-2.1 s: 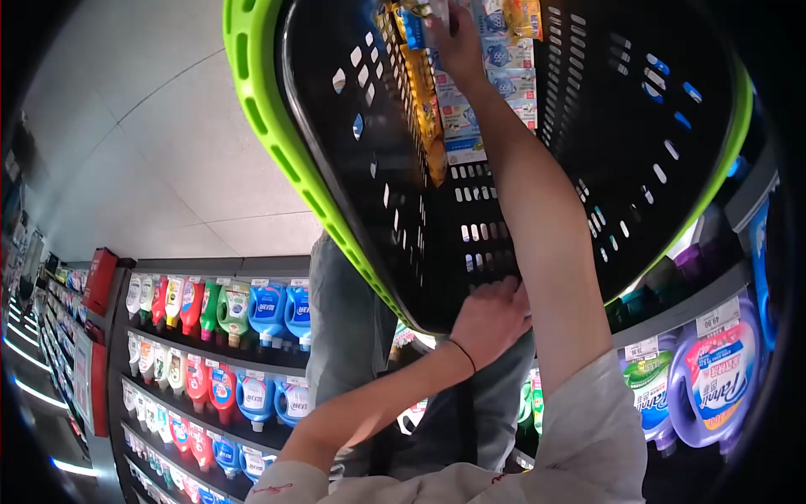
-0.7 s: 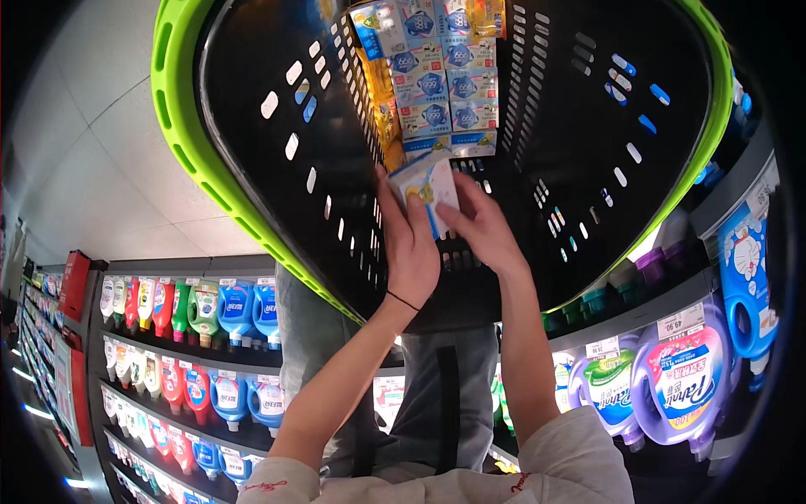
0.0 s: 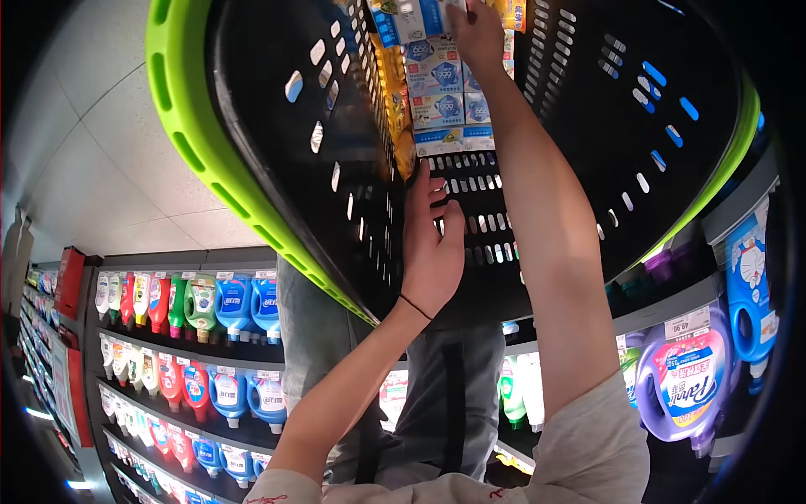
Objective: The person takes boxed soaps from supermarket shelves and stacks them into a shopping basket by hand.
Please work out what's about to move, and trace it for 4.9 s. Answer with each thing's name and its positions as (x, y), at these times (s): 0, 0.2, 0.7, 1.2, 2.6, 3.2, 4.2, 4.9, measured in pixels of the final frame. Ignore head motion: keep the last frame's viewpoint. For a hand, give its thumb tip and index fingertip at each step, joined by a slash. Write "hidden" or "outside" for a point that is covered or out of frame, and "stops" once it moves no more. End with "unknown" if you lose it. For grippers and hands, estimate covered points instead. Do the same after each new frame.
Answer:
white and blue soap box: (435, 15) (436, 15) (437, 13) (449, 5) stops
white and blue soap box: hidden hidden hidden hidden outside (542, 498) outside outside
white and blue soap box: hidden hidden hidden hidden outside hidden (540, 497) outside
left hand: (453, 207)/(424, 166) (456, 208)/(427, 166) (461, 213)/(442, 174) (445, 370)/(450, 357) (456, 470)/(465, 461) (427, 442)/(431, 429) (372, 456)/(376, 444) (444, 491)/(453, 482)
right hand: (454, 5)/(458, 5) (455, 12)/(466, 3) (439, 22)/outside (501, 294)/(469, 297) outside (543, 494)/(555, 497) (531, 500)/outside outside

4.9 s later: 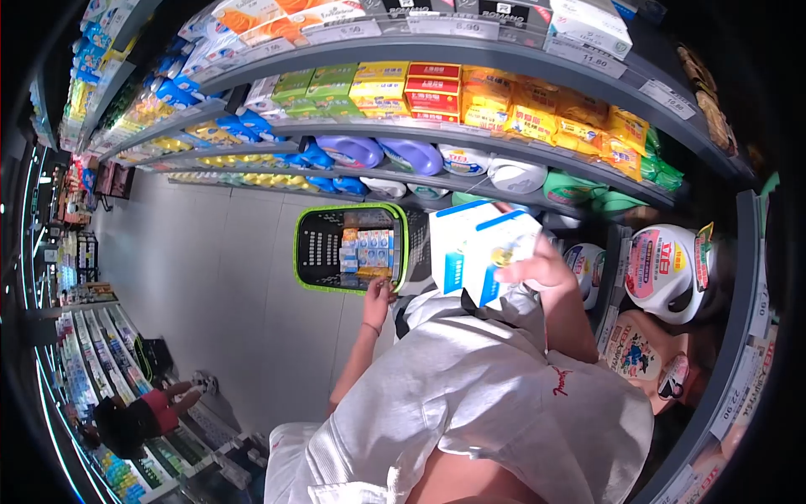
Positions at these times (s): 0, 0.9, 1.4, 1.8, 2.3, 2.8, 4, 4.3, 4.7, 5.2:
white and blue soap box: (501, 255) (416, 275) (447, 266) (448, 271) (476, 238) (486, 237) (478, 235) (462, 241) (439, 252) (406, 286)
white and blue soap box: (458, 244) (378, 299) (377, 313) (384, 321) (375, 354) (384, 343) (381, 343) (370, 351) (346, 355) (314, 352)
left hand: (386, 283)/(385, 276) (352, 284)/(371, 277) (361, 279)/(392, 293) (371, 288)/(403, 299) (361, 330)/(381, 336) (369, 323)/(390, 331) (369, 324)/(389, 327) (360, 331)/(377, 335) (343, 335)/(356, 341) (319, 328)/(327, 339)
right hand: (501, 275)/(483, 214) (419, 261)/(409, 263) (438, 229)/(423, 269) (434, 239)/(424, 276) (475, 210)/(457, 231) (487, 214)/(467, 231) (478, 212)/(459, 230) (464, 215)/(444, 235) (445, 226)/(423, 246) (421, 255)/(396, 273)

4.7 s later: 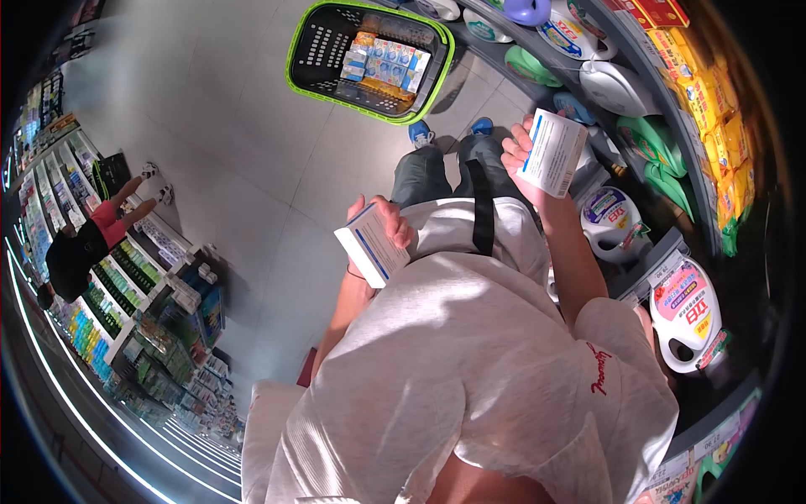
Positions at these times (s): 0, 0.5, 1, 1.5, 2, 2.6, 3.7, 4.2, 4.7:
white and blue soap box: (553, 152) (481, 182) (477, 220) (466, 224) (449, 225) (418, 178) (346, 27) (346, 50) (345, 49)
white and blue soap box: (371, 244) (326, 222) (326, 207) (328, 207) (324, 207) (324, 189) (359, 104) (422, 84) (405, 64)
left hand: (361, 196)/(384, 216) (323, 175)/(335, 198) (326, 161)/(335, 184) (327, 162)/(337, 183) (317, 162)/(331, 183) (306, 154)/(327, 160) (333, 91)/(354, 89) (421, 66)/(429, 74) (401, 51)/(414, 52)
right hand: (562, 116)/(531, 127) (530, 142)/(486, 150) (533, 183)/(493, 189) (525, 185)/(483, 194) (518, 175)/(473, 185) (481, 128)/(432, 137) (363, 20)/(367, 31) (351, 53)/(361, 45) (353, 52)/(354, 40)

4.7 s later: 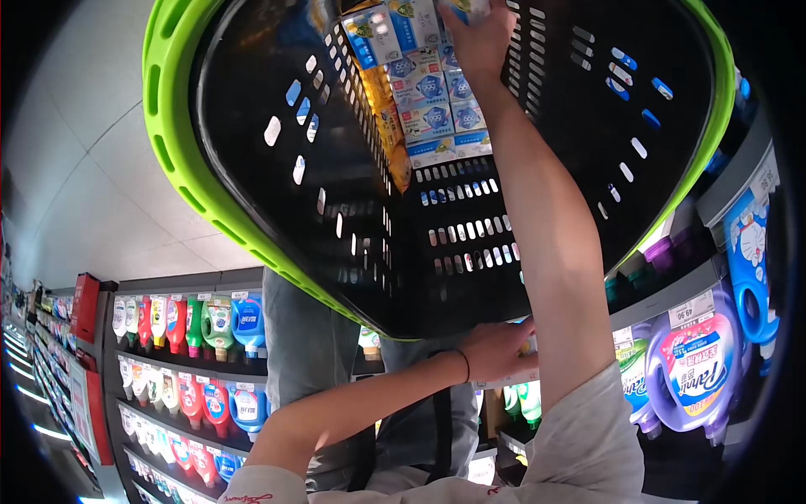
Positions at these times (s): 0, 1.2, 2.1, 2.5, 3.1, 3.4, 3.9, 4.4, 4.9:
white and blue soap box: (516, 365) (456, 183) (402, 79) (409, 75) (402, 59) (403, 58) (399, 57) (404, 57) (419, 66)
left hand: (542, 358)/(539, 326) (450, 174)/(430, 170) (456, 178)/(441, 157) (453, 178)/(438, 155) (463, 182)/(456, 158) (464, 184)/(461, 161) (469, 185)/(458, 160) (469, 195)/(461, 171) (485, 216)/(485, 209)
right hand: (446, 10)/outside (459, 227)/(489, 168) (397, 107)/(420, 59) (391, 86)/(441, 58) (396, 70)/(439, 39) (396, 68)/(437, 39) (381, 47)/(371, 19) (388, 48)/(383, 21) (446, 121)/(440, 105)

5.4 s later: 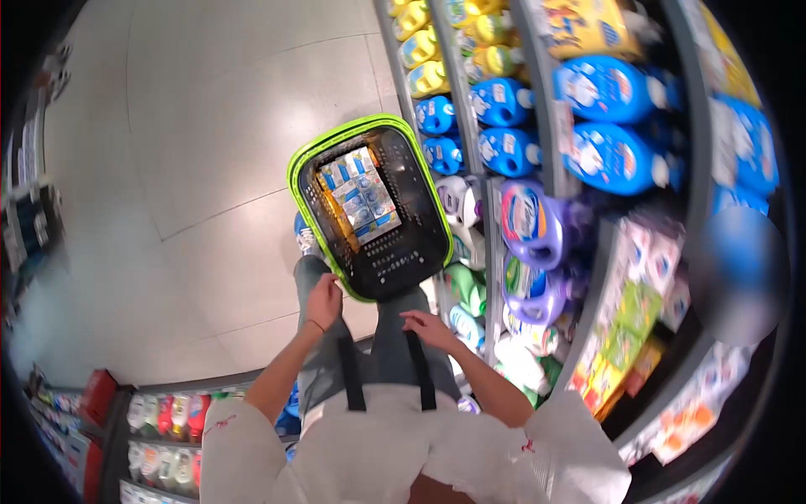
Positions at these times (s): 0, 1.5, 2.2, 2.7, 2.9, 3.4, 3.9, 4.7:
white and teal soap box: hidden (607, 487) (604, 480) (598, 480) (598, 484) outside (466, 475) (456, 465)
white and teal soap box: hidden (602, 479) (598, 471) (592, 472) (592, 476) outside (450, 474) (444, 465)
left hand: (336, 284)/(336, 278) (349, 360)/(343, 350) (328, 343)/(321, 335) (347, 356)/(341, 347) (359, 362)/(354, 354) (378, 372)/(373, 364) (454, 448)/(455, 435) (453, 457)/(446, 442)
right hand: (410, 317)/(404, 312) (603, 482)/(615, 481) (596, 478)/(608, 474) (590, 478)/(606, 472) (590, 480)/(607, 477) outside/(561, 498) (468, 477)/(469, 449) (471, 464)/(468, 443)

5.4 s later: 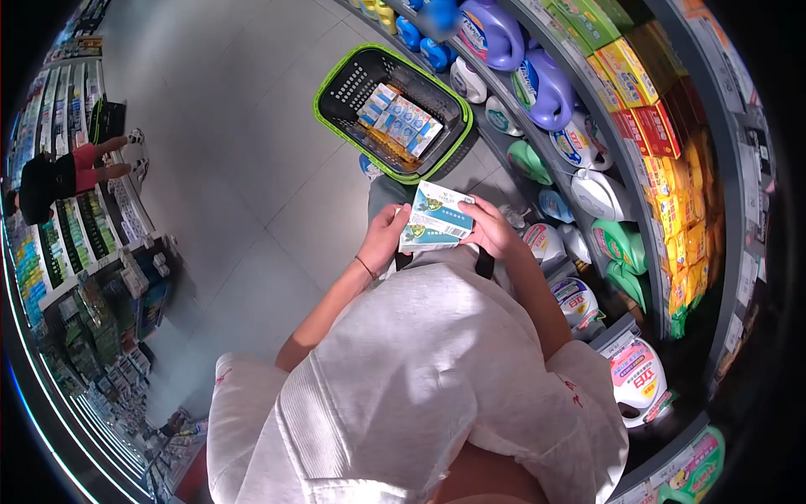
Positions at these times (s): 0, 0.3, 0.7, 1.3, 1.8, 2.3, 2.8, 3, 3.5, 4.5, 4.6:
white and teal soap box: (445, 209) (446, 171) (429, 146) (395, 95) (402, 108) stops
white and teal soap box: (426, 234) (394, 202) (383, 147) (419, 134) (416, 128) (415, 129) (408, 127) (412, 130) (413, 136) (402, 123) (397, 119)
left hand: (406, 204)/(414, 216) (384, 193)/(382, 196) (381, 146)/(378, 141) (415, 134)/(412, 135) (419, 131)/(417, 126) (419, 133)/(416, 127) (413, 131)/(410, 126) (415, 134)/(412, 130) (417, 138)/(414, 136) (405, 127)/(402, 125) (399, 122)/(395, 120)
right hand: (464, 202)/(452, 201) (460, 172)/(455, 172) (428, 143)/(432, 146) (388, 95)/(402, 84) (396, 112)/(409, 102) (397, 115)/(407, 106) (400, 118)/(404, 120) (389, 125)/(391, 131) (382, 127)/(384, 133) (371, 117)/(372, 116) (384, 105)/(385, 105)

